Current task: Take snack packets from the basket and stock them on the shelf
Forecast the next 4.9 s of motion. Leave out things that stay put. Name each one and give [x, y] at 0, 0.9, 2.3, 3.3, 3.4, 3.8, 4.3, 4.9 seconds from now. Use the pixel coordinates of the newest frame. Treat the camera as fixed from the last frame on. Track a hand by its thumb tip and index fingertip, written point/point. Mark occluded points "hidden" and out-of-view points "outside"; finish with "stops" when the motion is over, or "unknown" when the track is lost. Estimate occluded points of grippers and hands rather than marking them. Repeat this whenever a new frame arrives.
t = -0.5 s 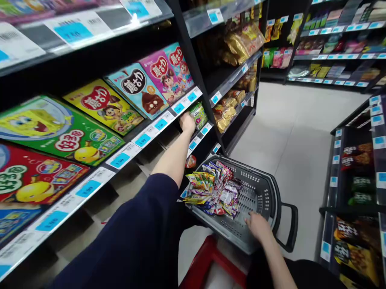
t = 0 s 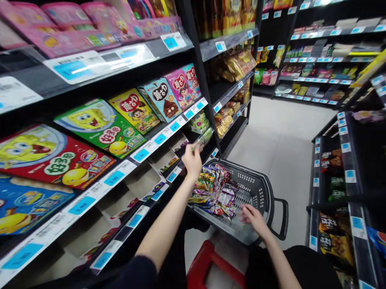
green gummy candy packet: [203, 140] [215, 244] [219, 239] [227, 243] [227, 239] [223, 225] [228, 229] [237, 205]
left hand: [198, 147]/[200, 146] [194, 266]/[201, 238] [193, 251]/[190, 242] [197, 273]/[199, 259] [197, 264]/[199, 256] [195, 258]/[200, 242] [200, 248]/[194, 262] [207, 263]/[211, 254]
right hand: [243, 208]/[238, 207] [213, 261]/[227, 224] [220, 248]/[226, 243] [229, 248]/[233, 243] [230, 251]/[231, 246] [227, 248]/[227, 241] [233, 243]/[236, 248] [231, 212]/[232, 209]

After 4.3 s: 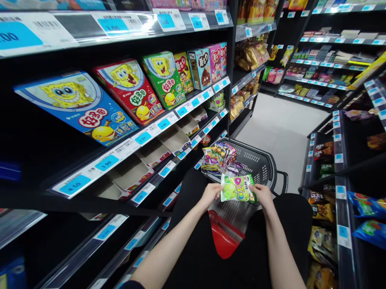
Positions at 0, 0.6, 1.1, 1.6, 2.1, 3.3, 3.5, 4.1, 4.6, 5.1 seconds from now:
green gummy candy packet: [238, 189] [241, 176] [229, 175] [240, 183] stops
green gummy candy packet: [218, 101] [218, 101] [218, 101] [218, 101] [219, 99] [246, 153] [244, 158] [236, 160] stops
left hand: [225, 185]/[219, 195] [225, 203]/[227, 200] [224, 197]/[225, 194] [211, 118]/[214, 112] [216, 94]/[213, 97] [247, 162]/[250, 162] [236, 157]/[236, 149] [231, 160]/[231, 156] stops
right hand: [249, 185]/[250, 191] [242, 174]/[241, 173] [227, 178]/[224, 179] [242, 171]/[240, 172] [251, 170]/[251, 170] [250, 152]/[247, 149] [249, 160]/[246, 155] [244, 159]/[242, 155] [241, 157]/[241, 158] [242, 157]/[244, 160]

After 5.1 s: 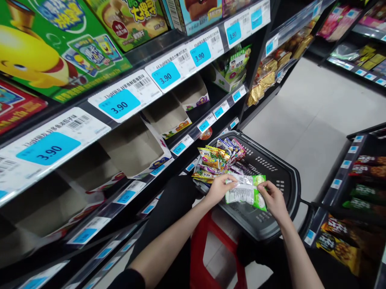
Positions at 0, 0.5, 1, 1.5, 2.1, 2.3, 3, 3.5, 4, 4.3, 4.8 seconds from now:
green gummy candy packet: [245, 190] [249, 185] [249, 188] [254, 184] [249, 185] [250, 184] [250, 186] [251, 167] [242, 164] [246, 166] [246, 166]
left hand: [237, 184]/[236, 183] [232, 187]/[239, 183] [235, 183]/[230, 193] [235, 184]/[240, 183] [236, 182]/[229, 184] [235, 181]/[230, 184] [238, 187]/[233, 171] [230, 207]/[229, 201] [229, 208]/[230, 198] stops
right hand: [258, 187]/[259, 190] [273, 189]/[265, 182] [263, 188]/[266, 199] [274, 184]/[266, 180] [262, 186]/[263, 183] [263, 187]/[264, 184] [261, 189]/[261, 180] [257, 170]/[256, 171] [242, 164]/[242, 165] [254, 173]/[258, 175] [245, 192]/[249, 194]

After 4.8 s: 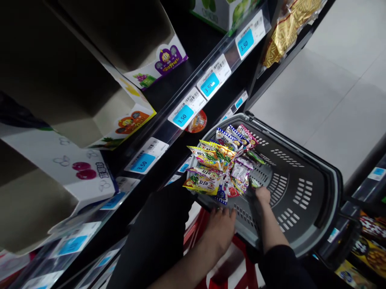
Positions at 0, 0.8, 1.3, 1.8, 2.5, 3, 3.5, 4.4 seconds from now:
green gummy candy packet: [255, 184] [263, 172] [269, 162] [260, 157] [251, 156] [254, 160] stops
green gummy candy packet: outside outside outside outside outside outside [259, 69] [271, 216]
left hand: [235, 229]/[236, 211] [233, 228]/[234, 210] [234, 227]/[236, 211] [235, 230]/[235, 212] [235, 228]/[236, 212] [232, 227]/[232, 210] [228, 225]/[228, 208] [257, 260]/[248, 191]
right hand: [255, 188]/[259, 190] [263, 150]/[262, 153] [254, 151]/[253, 153] [271, 161]/[268, 158] [258, 157]/[256, 155] [289, 155]/[283, 150] outside [314, 262]/[312, 245]

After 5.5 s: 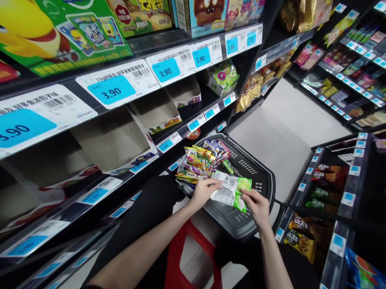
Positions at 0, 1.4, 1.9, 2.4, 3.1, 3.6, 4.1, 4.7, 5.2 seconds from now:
green gummy candy packet: [232, 190] [232, 184] [232, 189] [231, 188] [217, 179] [213, 173] stops
green gummy candy packet: [225, 75] [225, 75] [225, 75] [225, 75] [225, 75] [225, 75] [229, 75] [234, 75] [234, 175]
left hand: [222, 186]/[223, 183] [220, 184]/[223, 179] [221, 179]/[212, 189] [219, 182]/[218, 182] [211, 211]/[212, 198] [208, 207]/[209, 194] [206, 206]/[208, 196] [211, 202]/[211, 194] [222, 185]/[218, 171]
right hand: [242, 195]/[241, 191] [246, 193]/[244, 186] [246, 189]/[245, 197] [251, 191]/[247, 186] [225, 179]/[222, 179] [219, 163]/[218, 161] unknown

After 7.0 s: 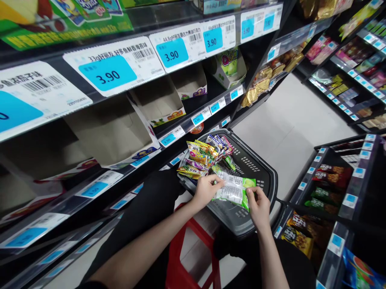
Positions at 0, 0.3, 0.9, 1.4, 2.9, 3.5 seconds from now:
green gummy candy packet: [234, 189] [235, 191] [241, 183] [236, 189] [226, 177] [213, 165]
left hand: [224, 181]/[222, 186] [224, 182]/[223, 176] [226, 181]/[222, 187] [226, 180]/[217, 189] [215, 208]/[214, 203] [211, 204]/[212, 196]
right hand: [248, 190]/[247, 194] [251, 191]/[253, 190] [252, 190]/[253, 198] [251, 192]/[248, 195] [232, 180]/[230, 181] [227, 144]/[227, 140]

